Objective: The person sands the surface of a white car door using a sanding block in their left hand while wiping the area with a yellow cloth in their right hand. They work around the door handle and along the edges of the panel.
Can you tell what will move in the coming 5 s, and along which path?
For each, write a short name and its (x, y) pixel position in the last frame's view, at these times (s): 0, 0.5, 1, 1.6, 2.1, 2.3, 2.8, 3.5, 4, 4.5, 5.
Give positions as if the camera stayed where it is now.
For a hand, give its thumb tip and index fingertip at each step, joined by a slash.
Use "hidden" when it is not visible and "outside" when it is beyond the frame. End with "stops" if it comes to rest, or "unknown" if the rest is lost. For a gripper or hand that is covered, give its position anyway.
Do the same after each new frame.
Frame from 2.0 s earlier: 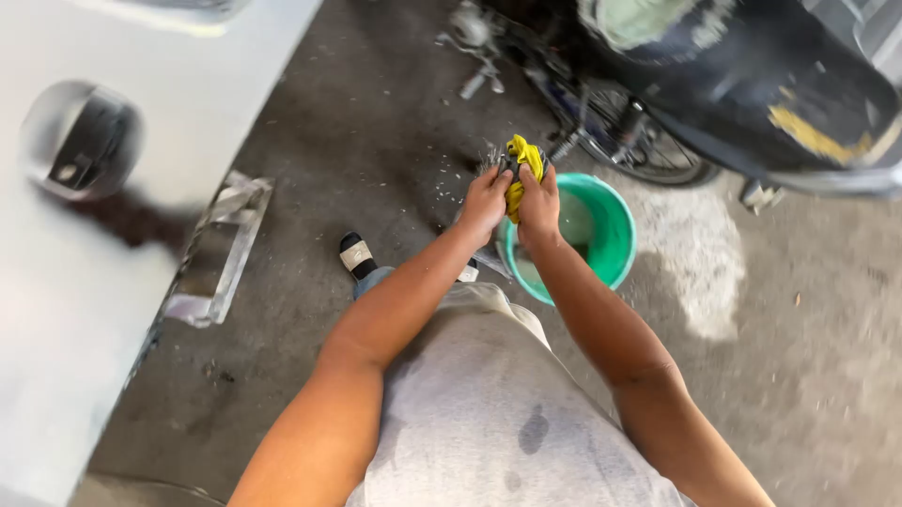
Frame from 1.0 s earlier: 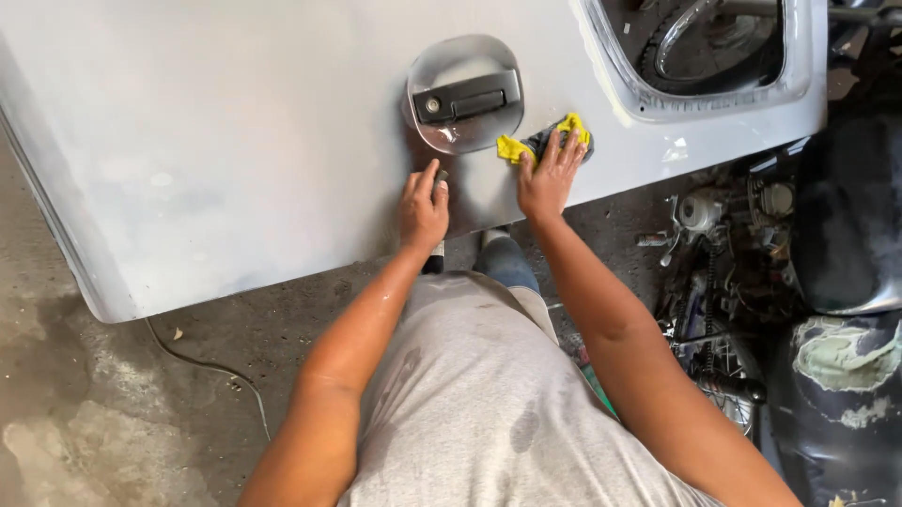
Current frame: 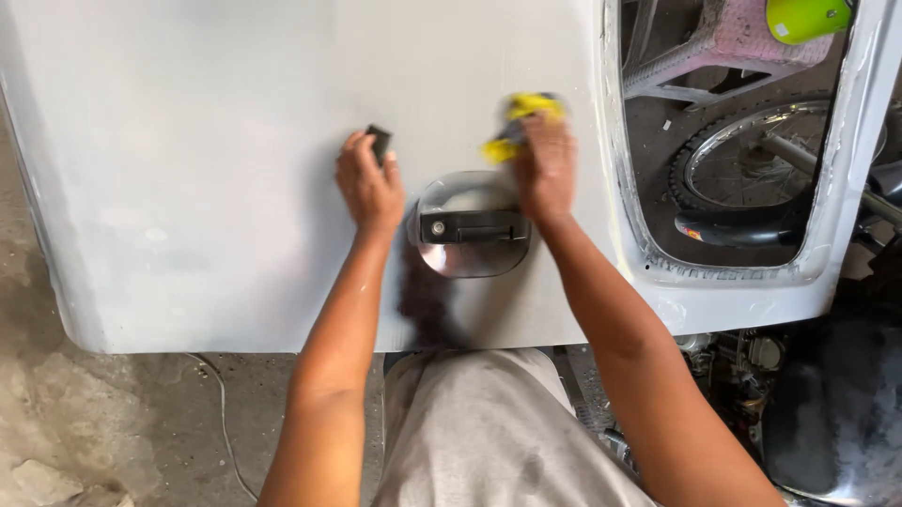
yellow and grey cloth: (524, 124) (556, 119) (556, 122) (564, 118) (558, 123) (558, 128) (574, 123) (567, 134) (568, 138) (526, 142) (583, 191)
small black sanding block: (376, 142) (388, 112) (407, 95) (525, 129) (485, 139) (376, 96) (443, 72) (402, 137) (359, 169) (390, 200) (384, 217)
left hand: (389, 153)/(370, 134) (401, 136)/(396, 114) (417, 113)/(411, 96) (513, 157)/(520, 132) (461, 159)/(474, 137) (386, 119)/(374, 97) (445, 103)/(447, 81) (399, 165)/(399, 142) (381, 194)/(374, 172) (395, 223)/(388, 201) (390, 240)/(382, 219)
right hand: (522, 151)/(528, 118) (541, 155)/(556, 124) (541, 153)/(556, 122) (542, 154)/(554, 123) (539, 155)/(557, 122) (536, 154)/(559, 123) (549, 156)/(570, 126) (547, 162)/(568, 132) (551, 164)/(566, 142) (509, 166)/(516, 144) (569, 212)/(577, 198)

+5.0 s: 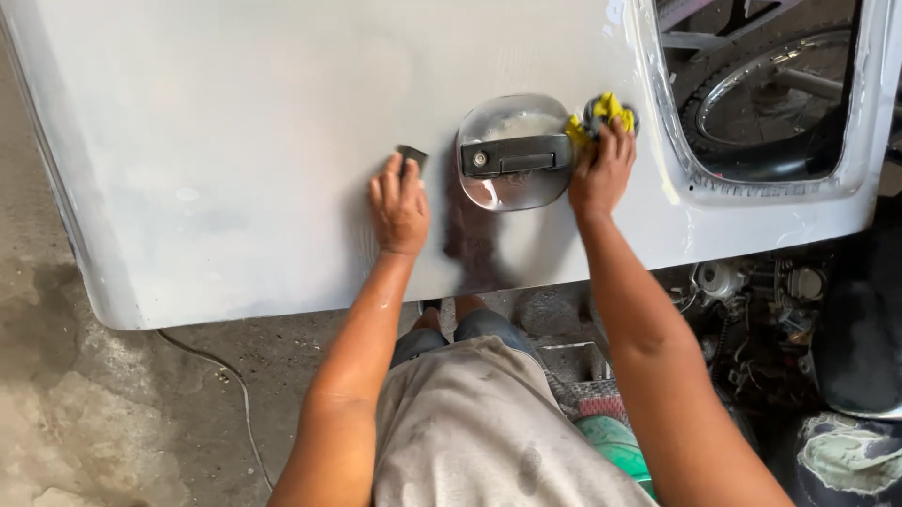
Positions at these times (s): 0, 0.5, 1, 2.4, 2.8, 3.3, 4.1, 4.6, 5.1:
yellow and grey cloth: (603, 118) (490, 107) (566, 123) (628, 133) (632, 128) stops
small black sanding block: (410, 159) (447, 182) (484, 113) (526, 107) (556, 107) (547, 93) (586, 109) (577, 101) (541, 102)
left hand: (418, 184)/(409, 161) (447, 202)/(447, 181) (481, 136)/(490, 120) (511, 124)/(522, 119) (530, 121)/(543, 119) (534, 115)/(543, 111) (569, 116)/(577, 115) (558, 117)/(564, 118) (535, 112)/(544, 88)
right hand: (591, 142)/(597, 127) (483, 126)/(488, 118) (577, 144)/(577, 122) (596, 164)/(617, 139) stops

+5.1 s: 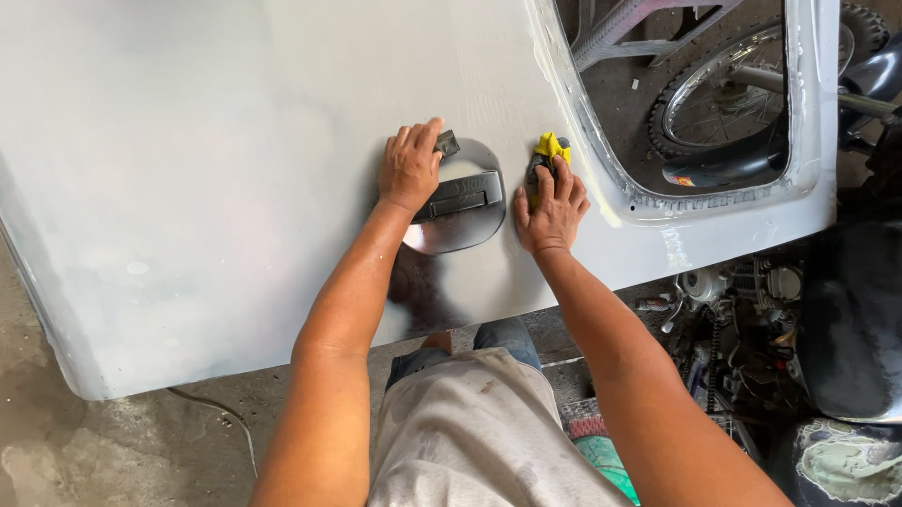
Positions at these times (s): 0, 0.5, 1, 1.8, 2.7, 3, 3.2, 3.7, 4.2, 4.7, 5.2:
small black sanding block: (444, 145) (451, 153) (441, 159) (473, 149) (454, 148) (429, 152) (487, 200) (468, 234) (486, 228) (479, 218) (491, 210)
left hand: (441, 155)/(444, 132) (438, 159)/(447, 142) (434, 162)/(447, 152) (461, 159)/(467, 152) (440, 156)/(453, 146) (430, 171)/(435, 163) (487, 214)/(487, 195) (469, 248)/(472, 233) (485, 243)/(490, 226) (481, 235)/(485, 220) (494, 233)/(499, 215)

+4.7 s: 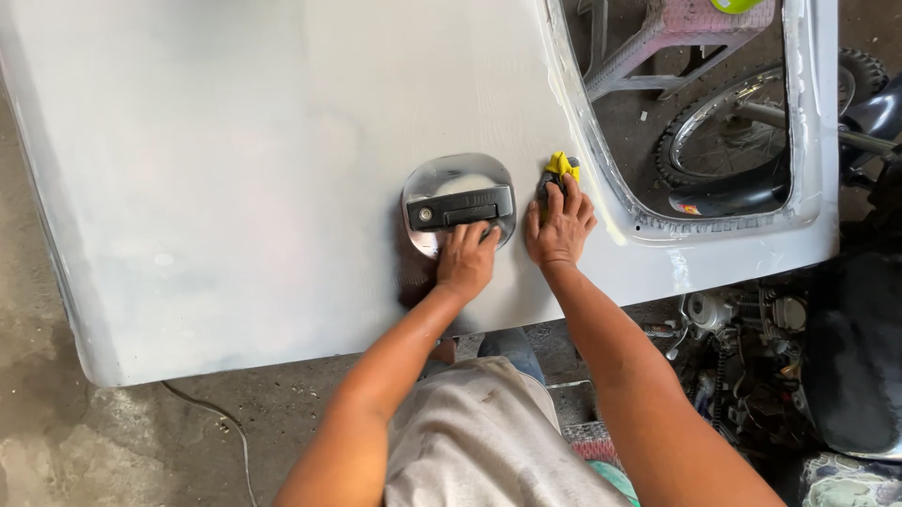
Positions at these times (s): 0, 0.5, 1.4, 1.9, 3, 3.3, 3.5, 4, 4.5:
yellow and grey cloth: (558, 173) (556, 172) (532, 183) (526, 200) (510, 275) (486, 259) (469, 262) stops
small black sanding block: (493, 231) (505, 223) (460, 236) (484, 234) (522, 202) (495, 167) (491, 171) (484, 172) (506, 139)
left hand: (494, 247)/(499, 233) (506, 245)/(512, 228) (462, 251)/(468, 237) (482, 252)/(488, 237) (524, 265)/(504, 226) (501, 276)/(495, 255) (479, 267)/(469, 247) stops
right hand: (532, 207)/(547, 184) (529, 207)/(544, 185) (518, 225)/(523, 198) (512, 241)/(511, 215) (526, 214)/(533, 198) (500, 170)/(497, 155) (500, 172)/(493, 157) (491, 171)/(487, 158) (501, 146)/(509, 133)

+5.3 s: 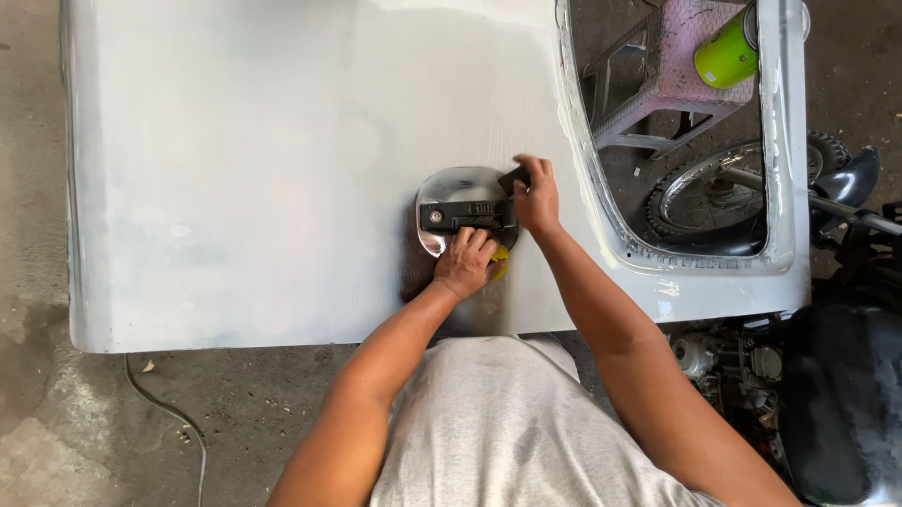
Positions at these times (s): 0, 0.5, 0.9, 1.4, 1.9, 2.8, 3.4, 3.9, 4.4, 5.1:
small black sanding block: (514, 180) (524, 183) (527, 187) (522, 184) (521, 181) (524, 183) (494, 172) (497, 169) (498, 171) (445, 177)
right hand: (520, 184)/(517, 163) (520, 192)/(523, 176) (523, 196)/(529, 172) (519, 191)/(523, 175) (517, 187)/(524, 170) (520, 192)/(526, 178) (497, 178)/(499, 165) (496, 178)/(499, 163) (498, 179)/(501, 164) (447, 182)/(450, 167)

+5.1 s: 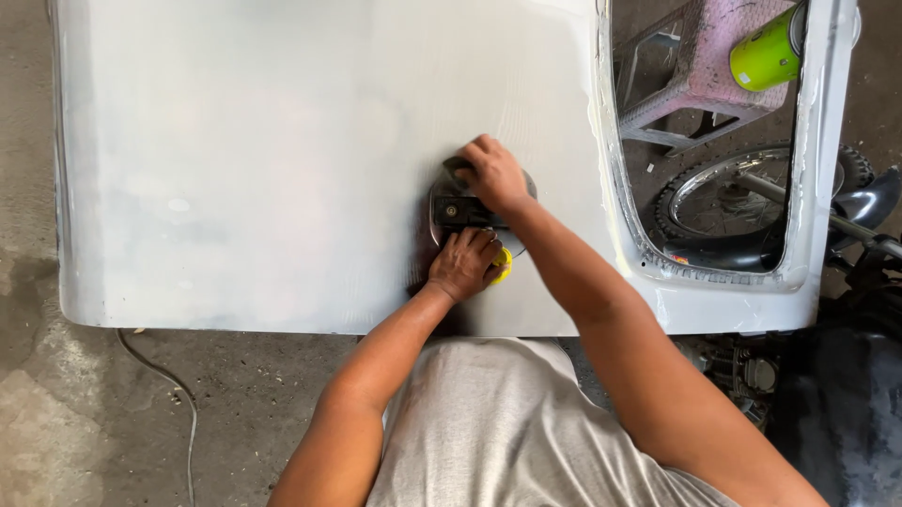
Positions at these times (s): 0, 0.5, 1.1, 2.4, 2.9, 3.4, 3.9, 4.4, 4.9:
yellow and grey cloth: (500, 263) (500, 261) (501, 260) (499, 260) (500, 261) (494, 222) (501, 177) (553, 220) (560, 169)
small black sanding block: (457, 166) (477, 162) (504, 161) (537, 182) (526, 180) (577, 211) (571, 228) (602, 235) (577, 252)
left hand: (505, 268)/(498, 245) (504, 267)/(498, 244) (506, 267)/(497, 244) (506, 269)/(499, 245) (505, 270)/(499, 246) (500, 222)/(486, 203) (514, 182)/(516, 175) (568, 266)/(580, 249) (568, 189)/(578, 147)
right hand: (458, 172)/(462, 155) (478, 168)/(480, 155) (506, 170)/(512, 158) (531, 191)/(539, 179) (522, 187)/(530, 177) (568, 218)/(585, 209) (562, 230)/(580, 223) (596, 236)/(616, 232) (576, 269)/(582, 255)

